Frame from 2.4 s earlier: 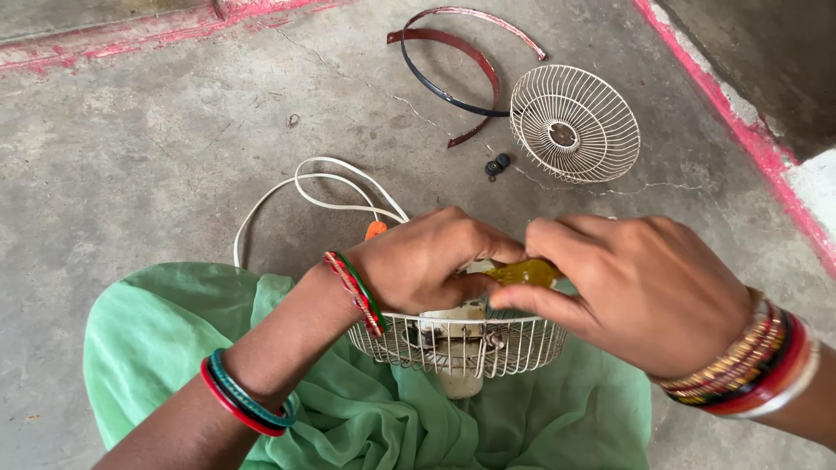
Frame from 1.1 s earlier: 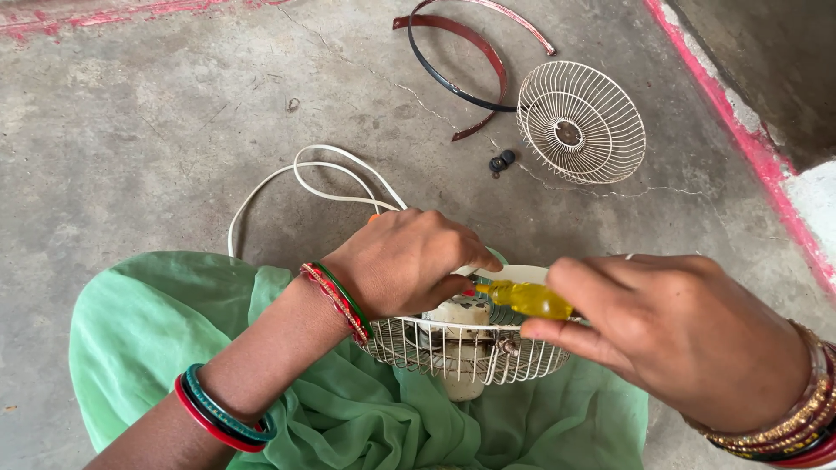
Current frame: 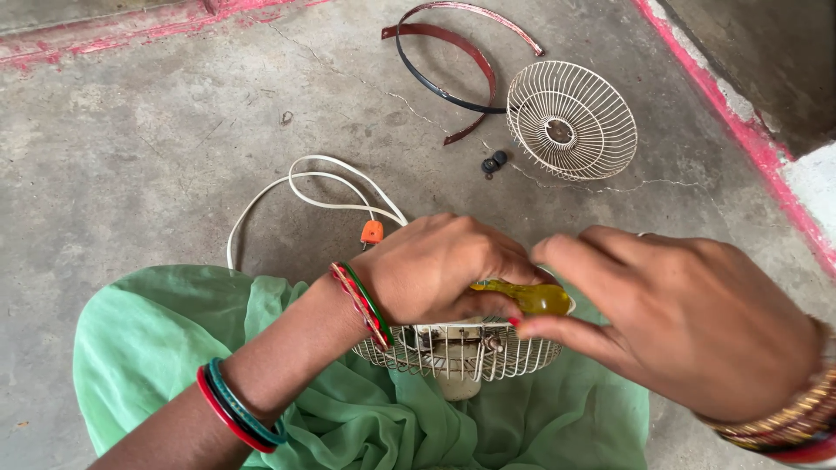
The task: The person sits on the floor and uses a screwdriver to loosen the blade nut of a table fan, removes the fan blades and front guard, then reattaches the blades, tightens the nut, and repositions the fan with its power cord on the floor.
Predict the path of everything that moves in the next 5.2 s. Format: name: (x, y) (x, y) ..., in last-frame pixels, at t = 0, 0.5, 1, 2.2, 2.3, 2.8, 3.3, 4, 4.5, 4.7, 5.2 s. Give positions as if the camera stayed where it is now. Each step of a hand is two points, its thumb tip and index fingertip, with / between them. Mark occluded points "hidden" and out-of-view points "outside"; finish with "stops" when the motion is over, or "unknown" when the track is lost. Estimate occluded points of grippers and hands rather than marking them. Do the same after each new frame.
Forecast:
yellow screwdriver: (512, 292) (524, 311) (556, 327) (501, 134) (467, 139) (391, 144) (405, 148) (418, 172) (308, 121) stops
white table fan: (457, 342) (460, 342) (462, 339) (439, 295) (439, 295) (439, 295) (439, 295) (439, 295) (439, 295) (439, 295) (435, 284)
left hand: (514, 329)/(546, 292) (503, 331)/(542, 293) (505, 312)/(546, 286) (413, 211)/(414, 196) (396, 205)/(387, 192) (355, 214)/(349, 202) (359, 253)/(342, 253) (352, 267)/(327, 278) (351, 232)/(331, 242) (362, 238)/(344, 230) (385, 316)/(398, 276)
right hand: (545, 337)/(564, 264) (536, 344)/(576, 299) (534, 331)/(559, 271) (507, 138)/(514, 124) (484, 134)/(489, 125) (459, 140)/(452, 138) (456, 166)/(456, 160) (438, 190)/(441, 187) (463, 227)/(455, 224) (535, 272)/(498, 245) (525, 336)/(503, 288)

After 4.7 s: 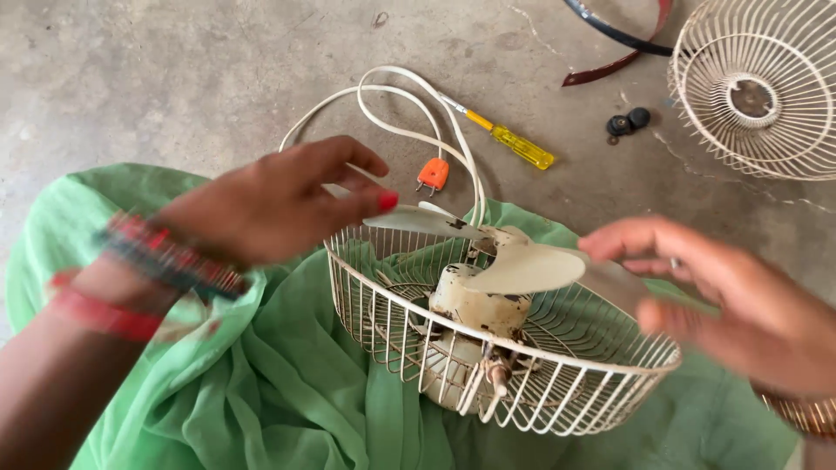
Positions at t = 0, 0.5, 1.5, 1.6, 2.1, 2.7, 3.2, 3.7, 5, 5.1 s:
white table fan: (481, 303) (465, 292) (258, 38) (236, 54) (120, 102) (168, 141) (159, 150) (155, 153) (240, 148) (247, 145)
white power cord with orange plug: (398, 128) (398, 128) (398, 128) (398, 128) (398, 128) (398, 128) (398, 128) (398, 128) (398, 128) (310, 55)
left hand: (386, 201)/(379, 185) (367, 327)/(400, 274) (102, 82)/(110, 11) (82, 105)/(80, 38) outside (52, 244)/(41, 196) (14, 230)/(21, 206) outside (85, 173)/(116, 183) (96, 170)/(125, 176)
right hand: (636, 313)/(588, 252) (587, 404)/(574, 321) (426, 156)/(417, 88) (402, 155)/(401, 96) (274, 156)/(259, 84) (306, 224)/(304, 161) (242, 236)/(259, 202) (212, 230)/(218, 196) (341, 170)/(344, 148) (339, 159)/(345, 144)

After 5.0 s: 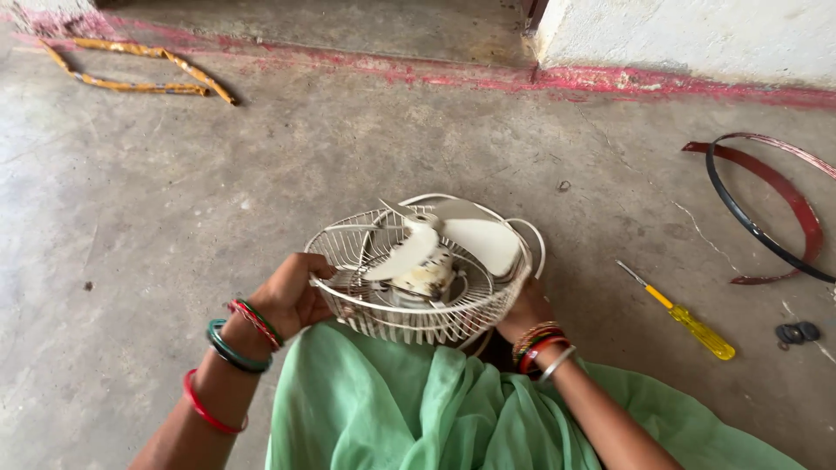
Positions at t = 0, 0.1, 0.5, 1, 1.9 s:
white table fan: (422, 269) (427, 267) (435, 180) (416, 163) (449, 185)
white power cord with orange plug: (528, 235) (532, 236) (561, 176) (539, 164) (613, 137)
left hand: (326, 269)/(340, 279) (336, 269)/(350, 277) (354, 232)/(371, 216) (361, 235)/(363, 215) (373, 229)/(377, 205)
right hand: (490, 302)/(496, 284) (489, 292)/(496, 280) (563, 167)/(561, 165) (461, 256)/(476, 212) (604, 167)/(582, 156)

